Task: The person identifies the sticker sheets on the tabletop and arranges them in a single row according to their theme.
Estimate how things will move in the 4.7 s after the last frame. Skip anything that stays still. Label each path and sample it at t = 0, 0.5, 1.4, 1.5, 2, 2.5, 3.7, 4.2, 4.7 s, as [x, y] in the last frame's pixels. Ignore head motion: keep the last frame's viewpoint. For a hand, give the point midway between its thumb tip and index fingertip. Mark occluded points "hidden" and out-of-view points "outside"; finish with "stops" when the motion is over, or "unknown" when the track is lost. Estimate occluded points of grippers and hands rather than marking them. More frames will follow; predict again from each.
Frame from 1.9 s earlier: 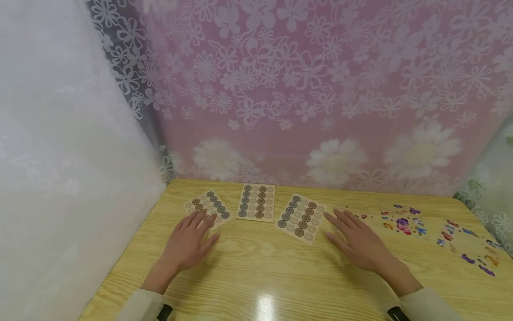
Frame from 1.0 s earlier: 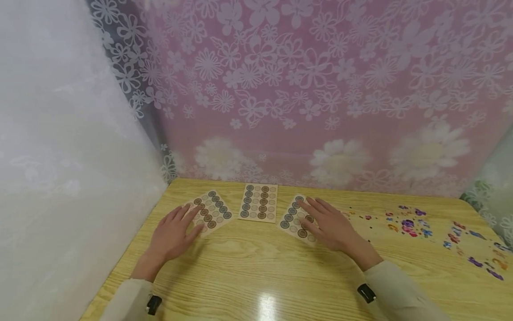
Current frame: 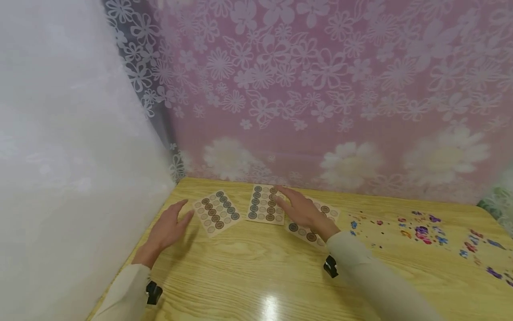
right hand: [279, 191] [267, 184] [238, 185] [236, 185] [226, 190] [225, 191] [223, 195] stops

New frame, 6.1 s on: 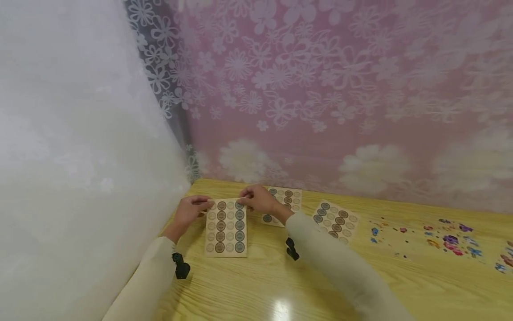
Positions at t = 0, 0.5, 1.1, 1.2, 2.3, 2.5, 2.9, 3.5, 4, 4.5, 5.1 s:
kraft sheet of round stickers: [227, 226] [225, 233] [221, 252] [217, 256] [213, 267] [212, 268] stops
left hand: [219, 201] [218, 203] [217, 217] [217, 220] [215, 234] [214, 235] stops
right hand: [244, 200] [247, 208] [248, 225] [247, 229] [245, 243] stops

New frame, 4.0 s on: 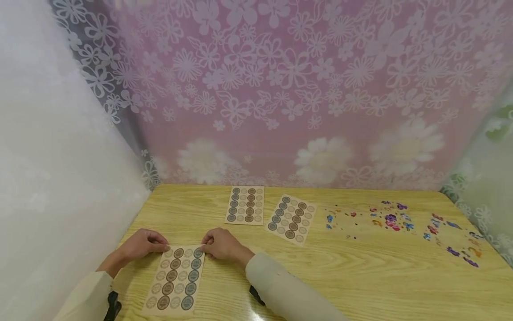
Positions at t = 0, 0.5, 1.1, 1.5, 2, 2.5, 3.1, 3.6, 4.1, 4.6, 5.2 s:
left hand: [176, 246] [177, 246] [176, 244] [173, 238] [178, 222] [197, 211] [219, 208] [229, 202] [233, 196] [238, 188] [238, 186]
right hand: [208, 248] [208, 249] [209, 248] [210, 242] [219, 231] [238, 212] [254, 205] [262, 200] [262, 193] stops

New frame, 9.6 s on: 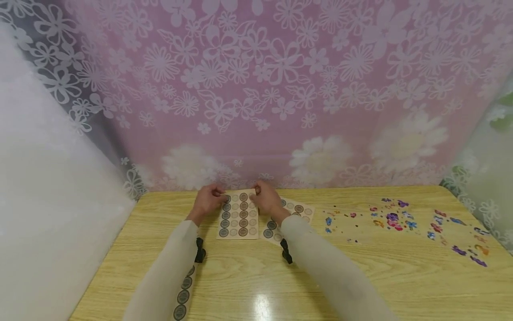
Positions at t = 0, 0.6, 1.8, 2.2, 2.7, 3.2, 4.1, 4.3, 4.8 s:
kraft sheet of round stickers: [239, 214] [239, 214] [235, 237] [231, 259] [225, 284] [218, 296] stops
left hand: [232, 196] [231, 192] [228, 209] [224, 227] [220, 248] [215, 256] [216, 262] stops
right hand: [256, 191] [256, 189] [254, 207] [251, 227] [248, 250] [243, 260] stops

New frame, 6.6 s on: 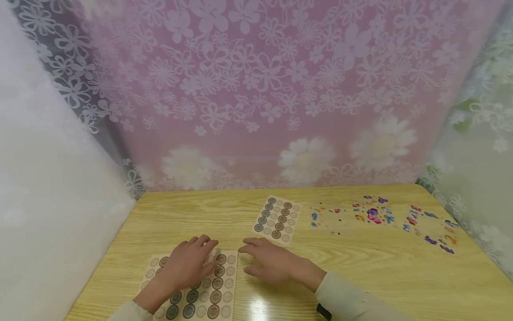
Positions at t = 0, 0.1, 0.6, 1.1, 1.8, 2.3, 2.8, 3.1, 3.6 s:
left hand: [225, 252] [228, 246] [243, 225] [253, 216] [266, 206] [272, 201] [275, 195] stops
right hand: [246, 258] [250, 254] [266, 234] [280, 218] [291, 210] [296, 202] [298, 197] [300, 198] [302, 203]

